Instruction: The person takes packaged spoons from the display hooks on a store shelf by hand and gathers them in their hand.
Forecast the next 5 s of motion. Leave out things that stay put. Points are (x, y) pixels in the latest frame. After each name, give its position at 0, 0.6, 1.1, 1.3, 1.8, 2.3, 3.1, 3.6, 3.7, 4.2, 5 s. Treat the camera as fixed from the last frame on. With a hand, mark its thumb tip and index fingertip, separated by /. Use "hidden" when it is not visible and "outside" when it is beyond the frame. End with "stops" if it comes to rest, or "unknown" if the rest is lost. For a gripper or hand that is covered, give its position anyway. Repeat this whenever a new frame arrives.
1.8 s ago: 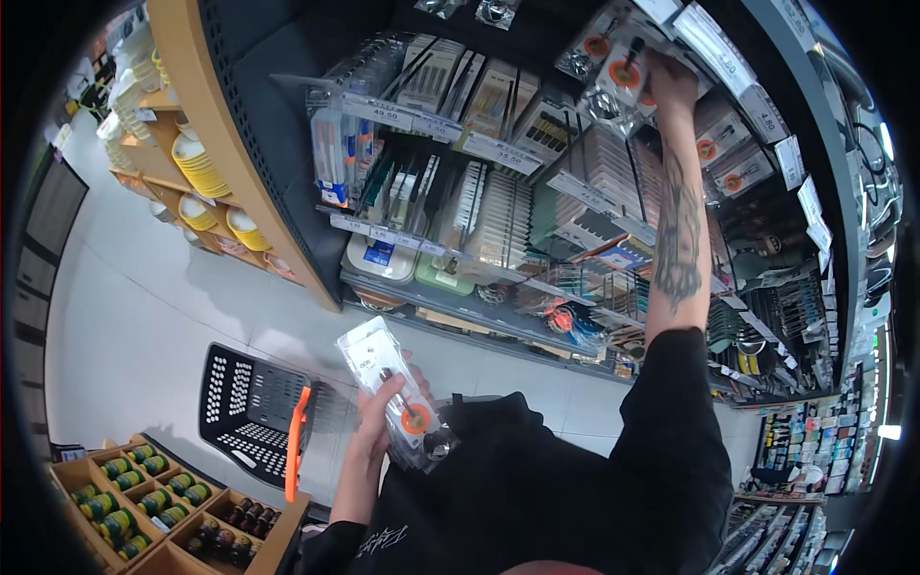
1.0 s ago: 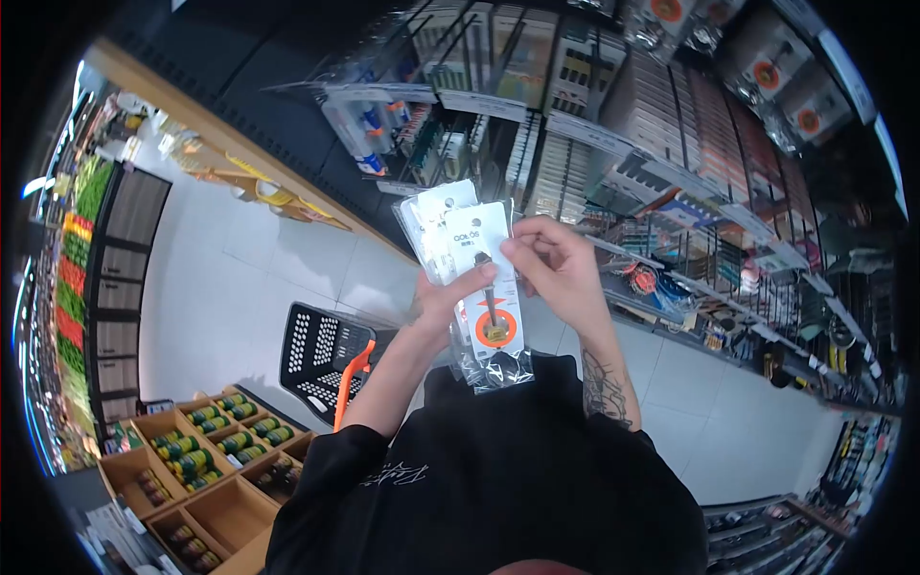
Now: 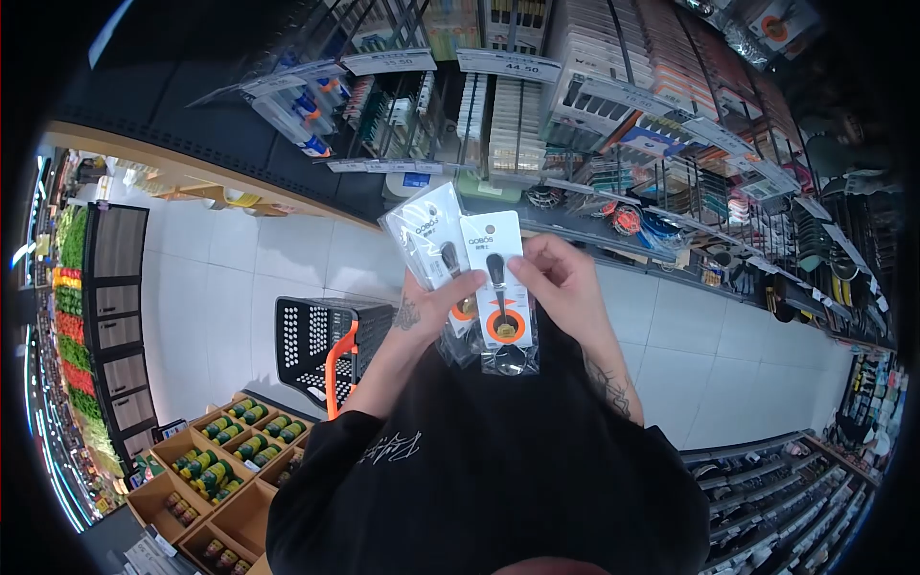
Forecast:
bunch of packaged spoons: (443, 273) (403, 268) (389, 284) (394, 280) (397, 294) (350, 277) (369, 271) (357, 278) (350, 279) (343, 312) (367, 299)
packaged spoon with orange label: (502, 295) (512, 210) outside outside outside outside stops
packaged spoon with orange label: hidden hidden hidden hidden hidden (371, 278) (417, 292) (406, 299) (404, 284) outside outside
left hand: (480, 274)/(472, 239) (421, 254)/(422, 221) (409, 269)/(409, 236) (413, 269)/(414, 235) (407, 277)/(424, 249) (355, 256)/(389, 233) (404, 265)/(397, 235) (392, 277)/(383, 248) (376, 273)/(369, 247) (357, 295)/(352, 266) (388, 285)/(381, 256)
right hand: (514, 262)/(517, 262) (533, 195)/(541, 201) outside outside outside (404, 191)/(418, 184) (432, 262)/(433, 264) (424, 278)/(426, 278) (425, 256)/(426, 256) outside unknown

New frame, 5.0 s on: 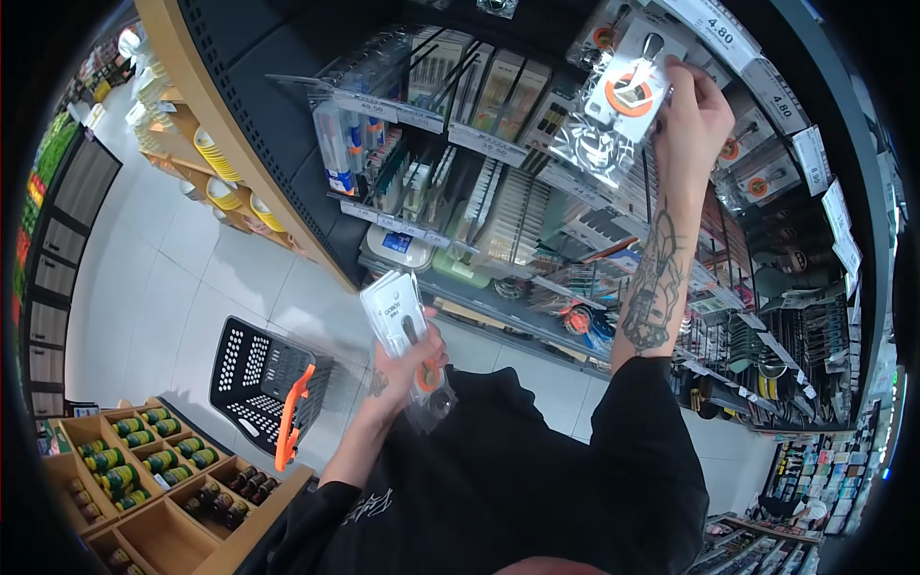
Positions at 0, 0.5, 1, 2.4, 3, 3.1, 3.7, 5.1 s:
bunch of packaged spoons: (410, 349) (407, 338) (423, 306) (439, 334) (439, 336) (440, 336) (419, 319) (421, 323)
packaged spoon with orange label: (627, 95) (604, 40) (604, 40) (604, 40) (604, 40) hidden hidden hidden
packaged spoon with orange label: hidden hidden (467, 335) (637, 110) (624, 72) (606, 52) (659, 90) (659, 90)
packaged spoon with orange label: hidden hidden hidden hidden hidden hidden (465, 331) (480, 350)
left hand: (438, 341)/(430, 313) (402, 328)/(439, 297) (460, 310)/(458, 292) (464, 321)/(463, 301) (464, 320)/(466, 304) (462, 320)/(469, 304) (460, 299)/(468, 289) (459, 328)/(451, 307)
right hand: (678, 61)/(667, 67) (612, 63)/(628, 64) (488, 308)/(482, 311) (677, 93)/(666, 94) (662, 53)/(654, 54) (644, 42)/(644, 48) (482, 290)/(479, 281) (486, 340)/(484, 342)

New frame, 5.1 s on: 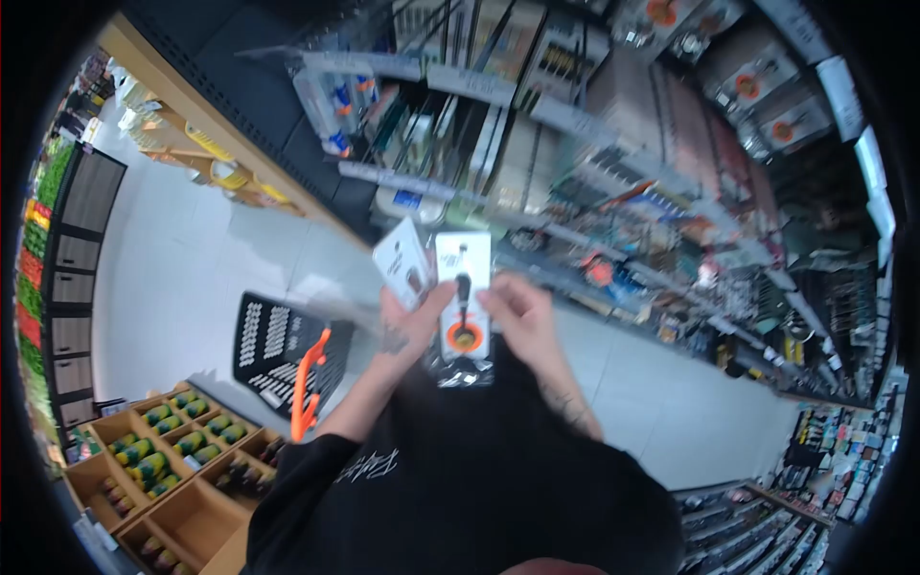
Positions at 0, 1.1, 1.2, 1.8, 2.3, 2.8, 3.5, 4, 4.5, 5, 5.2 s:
bunch of packaged spoons: (410, 280) (402, 293) (405, 291) (369, 283) (306, 239) (405, 295) (413, 278) (405, 276) (399, 287) (397, 296) (382, 300)
packaged spoon with orange label: (464, 308) (628, 21) outside outside outside outside outside outside hidden hidden hidden
packaged spoon with orange label: hidden hidden hidden hidden (374, 250) (456, 308) (462, 300) (618, 47) (620, 16) outside outside
left hand: (451, 283)/(443, 261) (423, 279)/(420, 259) (425, 277)/(425, 260) (332, 252)/(392, 231) (341, 220)/(348, 205) (440, 287)/(440, 271) (448, 277)/(447, 262) (436, 268)/(436, 248) (430, 290)/(431, 262) (414, 297)/(424, 273) (388, 291)/(412, 269)
right hand: (482, 296)/(481, 298) outside outside outside (390, 227)/(389, 223) (473, 288)/(472, 295) (477, 283)/(479, 288) (665, 17)/(652, 33) outside outside outside

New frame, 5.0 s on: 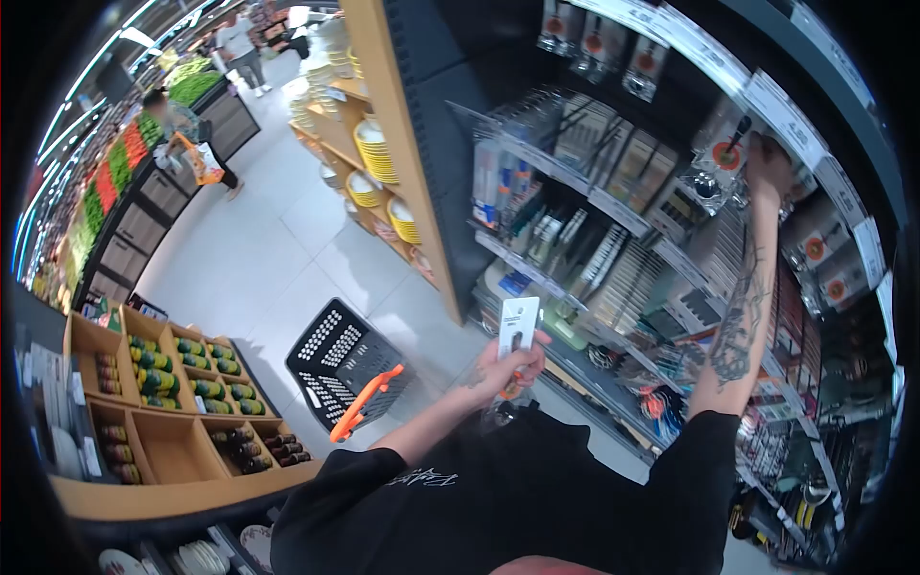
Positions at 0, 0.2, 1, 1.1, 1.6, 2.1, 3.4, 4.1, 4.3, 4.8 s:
bunch of packaged spoons: (515, 352) (505, 350) (543, 327) (551, 330) (606, 327) (736, 201) (726, 146) stops
black shopping basket with orange handle: (345, 365) (345, 365) (345, 365) (345, 365) (345, 365) (345, 365) (345, 365) (345, 365) (357, 359) (368, 364)
left hand: (533, 355)/(545, 341) (520, 342)/(539, 334) (555, 311)/(573, 309) (557, 315)/(568, 306) (596, 299)/(608, 300) (751, 166)/(757, 186) (678, 181)/(686, 179) (384, 430)/(376, 420) (380, 415)/(373, 404) (372, 404)/(364, 406)
right hand: (752, 131)/(757, 132) (745, 115)/(756, 116) (572, 304)/(569, 295) (581, 303)/(580, 300) (639, 307)/(641, 304) (704, 295)/(724, 279) (576, 451)/(572, 440) (565, 442)/(568, 437) (565, 439)/(567, 433) (595, 443)/(595, 455)

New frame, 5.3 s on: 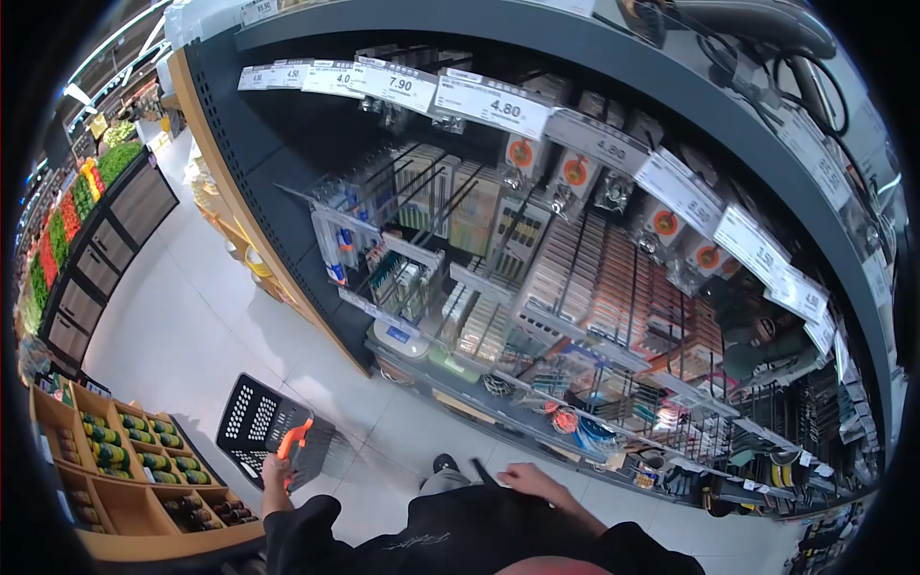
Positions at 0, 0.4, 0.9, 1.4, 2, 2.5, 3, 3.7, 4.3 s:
black shopping basket with orange handle: (276, 434) (326, 481) (402, 539) (377, 533) (335, 471) (336, 421) (336, 415) stops
bunch of packaged spoons: (574, 172) (574, 172) (574, 172) (574, 172) (574, 172) (574, 172) (560, 185) (565, 194) (566, 192)
left hand: (285, 460)/(287, 467) (396, 510)/(391, 518) outside outside/(441, 574) (346, 542)/(336, 535) (284, 491)/(284, 479) (285, 490)/(280, 477) (283, 484)/(278, 472) (311, 480)/(320, 468)
right hand: (497, 475)/(506, 478) (567, 513)/(572, 521) outside/(496, 568) (460, 571)/(444, 563) (402, 567)/(391, 549) (487, 468)/(484, 454) (572, 169)/(579, 151) (578, 160)/(589, 146) (564, 170)/(571, 159)

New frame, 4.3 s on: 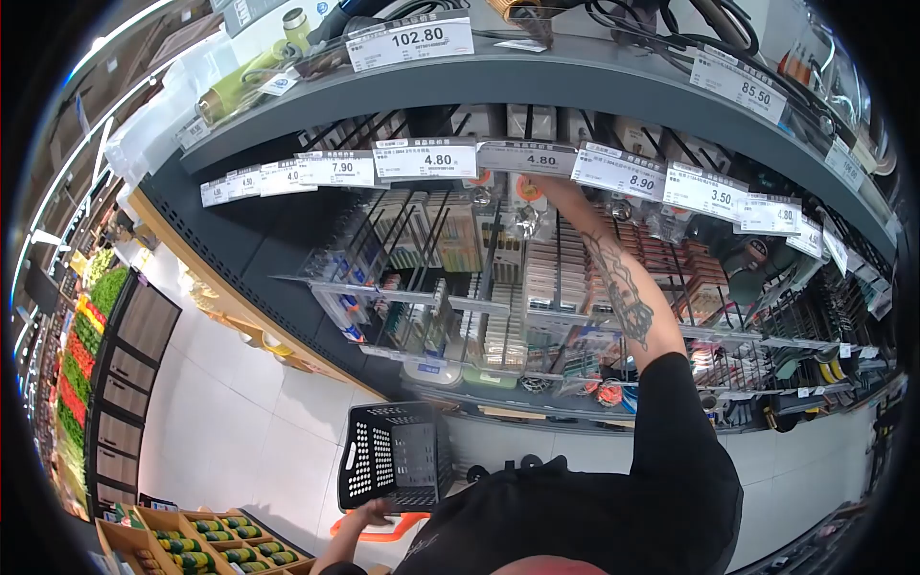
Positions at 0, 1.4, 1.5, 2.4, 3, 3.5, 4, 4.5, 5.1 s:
bunch of packaged spoons: (529, 193) (527, 309) (523, 333) (483, 497) (458, 543) (478, 559) (482, 548) (486, 535) (504, 483)
packaged spoon with orange label: hidden hidden hidden hidden hidden hidden hidden (510, 539) (562, 371)
left hand: (391, 525)/(396, 512) (508, 398)/(465, 341) (511, 420)/(467, 365) (443, 489)/(466, 454) (416, 542)/(439, 512) (456, 554)/(483, 535) (467, 554)/(486, 529) (480, 540)/(498, 516) (496, 488)/(516, 447)
right hand: (517, 178)/(521, 164) (493, 333)/(504, 286) (491, 360)/(495, 319) (477, 496)/(470, 491) (463, 535)/(458, 518) (417, 553)/(409, 539) (457, 551)/(477, 513) (502, 541)/(511, 532) (564, 367)/(563, 349)

